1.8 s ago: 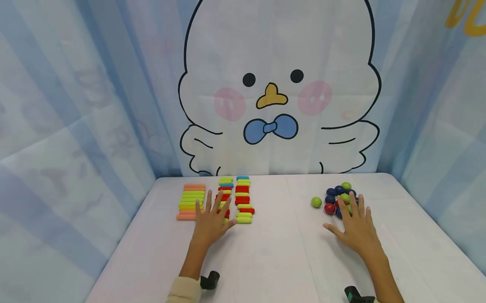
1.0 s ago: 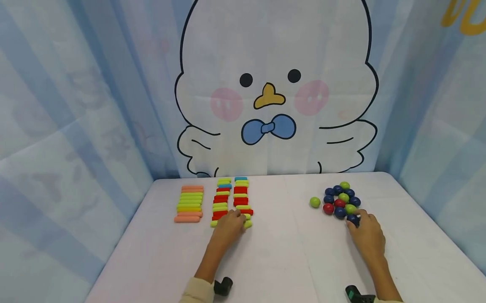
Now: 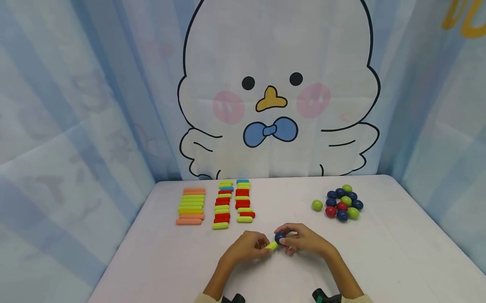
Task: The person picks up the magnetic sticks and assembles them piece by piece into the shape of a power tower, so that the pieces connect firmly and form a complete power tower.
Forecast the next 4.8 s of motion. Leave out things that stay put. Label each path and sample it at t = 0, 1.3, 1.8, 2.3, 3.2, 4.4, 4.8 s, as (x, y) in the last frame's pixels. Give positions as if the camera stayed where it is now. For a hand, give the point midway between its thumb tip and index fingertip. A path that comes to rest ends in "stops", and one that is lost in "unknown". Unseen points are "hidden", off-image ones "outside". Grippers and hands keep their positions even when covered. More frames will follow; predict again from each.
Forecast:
short yellow-green magnetic stick: (272, 246) (278, 246) (287, 245) (287, 245) (282, 245) (267, 223) (268, 225)
short yellow-green magnetic stick: (245, 220) (246, 221) (264, 240) (269, 244) (266, 256) (267, 241) (268, 243)
dark blue magnetic ball: (280, 237) (283, 230) (278, 230) (276, 230) (267, 237) (253, 229) (253, 231)
green magnetic ball: (317, 205) (317, 205) (317, 205) (317, 205) (317, 205) (282, 218) (279, 217)
left hand: (272, 249) (249, 224) (265, 242) (270, 242) (273, 236) (263, 226) (265, 227)
right hand: (280, 235) (280, 227) (279, 225) (277, 225) (278, 221) (282, 213) (278, 213)

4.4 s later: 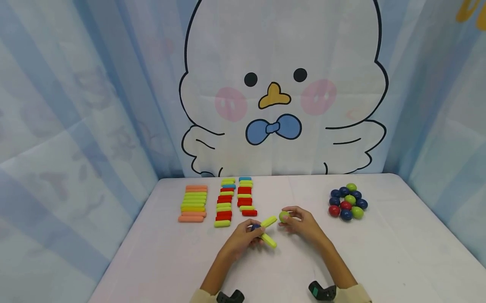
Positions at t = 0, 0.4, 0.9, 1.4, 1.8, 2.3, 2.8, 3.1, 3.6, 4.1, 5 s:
short yellow-green magnetic stick: (269, 222) (270, 224) (271, 228) (267, 225) (266, 225) (262, 223) (259, 222) (261, 227) (270, 240) stops
short yellow-green magnetic stick: (269, 241) (270, 242) (275, 249) (277, 244) (277, 243) (277, 237) (276, 232) (279, 234) (287, 239) stops
short yellow-green magnetic stick: (222, 224) (222, 224) (222, 224) (222, 224) (222, 224) (222, 224) (222, 224) (222, 224) (222, 224) (227, 223) (234, 225)
dark blue magnetic ball: (255, 228) (255, 230) (261, 246) (262, 245) (262, 244) (262, 242) (263, 241) (267, 245) (280, 251) stops
green magnetic ball: (284, 217) (281, 216) (278, 219) (270, 214) (269, 214) (264, 209) (257, 210) (256, 215) (260, 228) stops
dark blue magnetic ball: (346, 215) (346, 215) (346, 215) (347, 214) (344, 216) (325, 216) (288, 223) (289, 224) stops
left hand: (265, 225) (267, 226) (273, 231) (271, 230) (271, 230) (269, 228) (268, 226) (269, 227) (270, 239) (229, 219) (237, 228)
right hand: (284, 212) (280, 212) (283, 212) (341, 207) (343, 214) (321, 215) (287, 221) stops

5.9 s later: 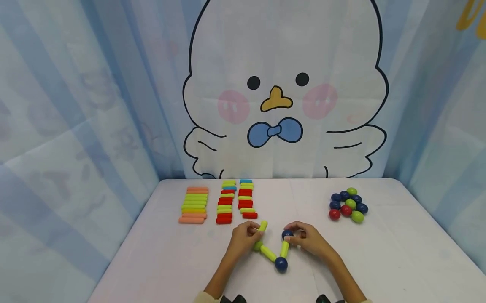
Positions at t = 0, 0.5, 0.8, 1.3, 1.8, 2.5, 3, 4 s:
short yellow-green magnetic stick: (285, 250) (285, 250) (285, 250) (284, 253) (284, 254) (281, 253) (278, 250) (275, 256)
short yellow-green magnetic stick: (263, 227) (267, 233) (270, 237) (273, 240) (274, 243) (273, 239) (276, 236) (274, 240)
dark blue magnetic ball: (281, 264) (281, 264) (282, 264) (281, 268) (281, 269) (274, 265) (267, 259) (261, 262)
green magnetic ball: (257, 246) (258, 243) (258, 241) (259, 243) (259, 243) (258, 238) (262, 230) (265, 233)
dark blue magnetic ball: (287, 235) (287, 235) (287, 235) (286, 238) (286, 239) (288, 239) (289, 239) (289, 248)
short red magnetic stick: (224, 221) (224, 221) (224, 221) (224, 221) (224, 221) (226, 221) (225, 226) (263, 222)
left hand: (263, 229) (267, 235) (269, 238) (271, 240) (271, 241) (228, 221) (226, 228) (266, 224)
right hand: (285, 232) (286, 231) (284, 232) (282, 236) (282, 236) (283, 239) (285, 239) (282, 249)

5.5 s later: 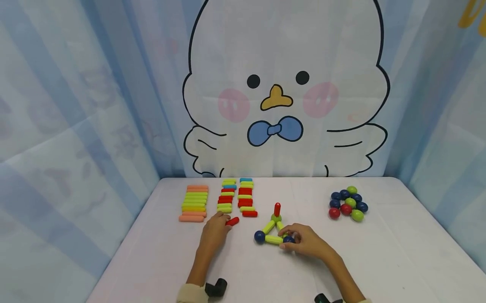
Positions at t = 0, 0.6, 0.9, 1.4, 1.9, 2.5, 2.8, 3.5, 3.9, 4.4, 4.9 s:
short yellow-green magnetic stick: (269, 226) (269, 226) (270, 226) (273, 224) (274, 222) (274, 224) (272, 228) (277, 231) (278, 230) (281, 226) (280, 226)
short yellow-green magnetic stick: (273, 240) (273, 239) (273, 239) (272, 237) (269, 233) (268, 235) (266, 239) (265, 238) (265, 235) (269, 227) (269, 225)
short yellow-green magnetic stick: (280, 226) (281, 226) (282, 227) (285, 228) (283, 231) (282, 234) (281, 239) (281, 244) (279, 243) (278, 238) (278, 238)
dark blue magnetic ball: (260, 237) (260, 236) (260, 236) (261, 230) (261, 224) (260, 225) (259, 229) (263, 226) (265, 223) (270, 217) (270, 217)
green magnetic ball: (276, 218) (278, 218) (280, 218) (285, 219) (287, 221) (287, 223) (286, 228) (291, 235) stops
dark blue magnetic ball: (289, 241) (287, 242) (286, 243) (285, 244) (279, 244) (278, 247) (275, 252) (268, 253) (265, 249) (264, 241) (263, 242)
short red magnetic stick: (277, 210) (279, 209) (281, 210) (286, 211) (289, 212) (289, 215) (288, 219) (293, 227) stops
short red magnetic stick: (232, 221) (259, 222) (260, 224) (261, 220) (261, 215) (261, 216) (259, 220) (264, 217) (266, 215) (271, 209) (271, 209)
short red magnetic stick: (250, 214) (250, 214) (250, 214) (250, 214) (251, 214) (250, 226) (247, 230) (255, 226) (250, 226) (264, 229) (264, 229)
left hand: (233, 223) (261, 224) (262, 224) (257, 221) (252, 218) (252, 229) (249, 233) (260, 228) (257, 223) (269, 224) (268, 228)
right hand: (280, 239) (282, 240) (282, 241) (282, 242) (294, 227) (288, 223) (286, 227) (287, 234) stops

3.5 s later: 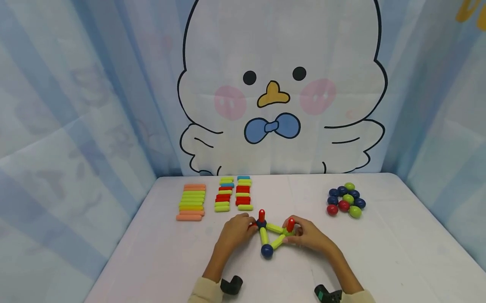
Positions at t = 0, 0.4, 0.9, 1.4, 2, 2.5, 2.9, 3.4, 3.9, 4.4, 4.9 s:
short yellow-green magnetic stick: (264, 237) (263, 233) (267, 225) (267, 223) (266, 225) (266, 224) (266, 224) (269, 226) (270, 226) (270, 226) (273, 237)
short yellow-green magnetic stick: (279, 242) (277, 241) (276, 236) (276, 236) (275, 236) (274, 236) (275, 236) (278, 240) (277, 240) (278, 240) (290, 244)
dark blue magnetic ball: (261, 224) (263, 221) (268, 215) (268, 215) (268, 215) (269, 215) (269, 215) (274, 218) (273, 218) (273, 218) (268, 227)
dark blue magnetic ball: (267, 251) (263, 248) (262, 240) (262, 241) (262, 239) (262, 238) (262, 238) (263, 240) (263, 240) (264, 241) (280, 255)
short red magnetic stick: (262, 215) (264, 213) (269, 207) (269, 207) (269, 207) (270, 207) (270, 207) (275, 209) (274, 211) (274, 212) (269, 220)
short red magnetic stick: (253, 224) (248, 225) (262, 227) (261, 227) (260, 229) (260, 228) (259, 228) (262, 230) (262, 231) (263, 232) (279, 245)
red magnetic ball: (332, 210) (332, 210) (332, 210) (332, 210) (332, 210) (331, 210) (323, 212) (285, 199) (275, 201) (274, 202) (270, 211)
left hand: (258, 226) (255, 222) (266, 222) (266, 226) (265, 236) (264, 233) (265, 230) (268, 233) (268, 234) (269, 239) (272, 249)
right hand: (285, 232) (285, 232) (285, 230) (285, 230) (304, 214) (328, 207) (321, 210) (285, 199) (277, 199) (320, 195) (351, 210)

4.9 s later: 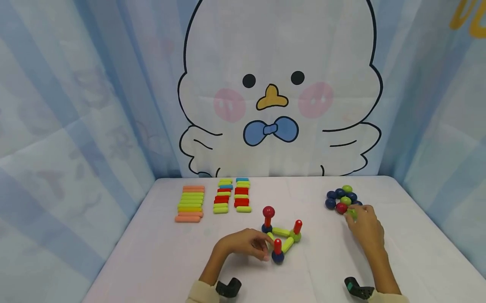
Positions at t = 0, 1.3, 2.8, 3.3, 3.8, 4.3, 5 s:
short yellow-green magnetic stick: (281, 232) (281, 235) (272, 230) stops
short yellow-green magnetic stick: (271, 238) (275, 247) (279, 244) stops
short yellow-green magnetic stick: (288, 245) (290, 246) (284, 232) stops
dark blue magnetic ball: (267, 228) (266, 233) (260, 236) (260, 237) (260, 237) (262, 241) (262, 241)
green magnetic ball: (295, 237) (295, 236) (277, 222) stops
dark blue magnetic ball: (278, 257) (283, 261) (292, 246) stops
short red magnetic stick: (298, 226) (297, 226) (278, 213) stops
short red magnetic stick: (267, 221) (267, 227) (262, 234) stops
short red magnetic stick: (277, 247) (284, 251) (293, 237) stops
red magnetic ball: (268, 212) (268, 217) (264, 224) stops
green magnetic ball: (352, 214) (321, 208) (279, 202) stops
dark blue magnetic ball: (330, 204) hidden (326, 208) (307, 209) (293, 223) stops
left hand: (270, 250) (272, 233) (270, 235) (271, 235) (271, 234) (268, 237) (224, 213)
right hand: (349, 212) (318, 206) (323, 205) (304, 209) (292, 223) (293, 223) (291, 238)

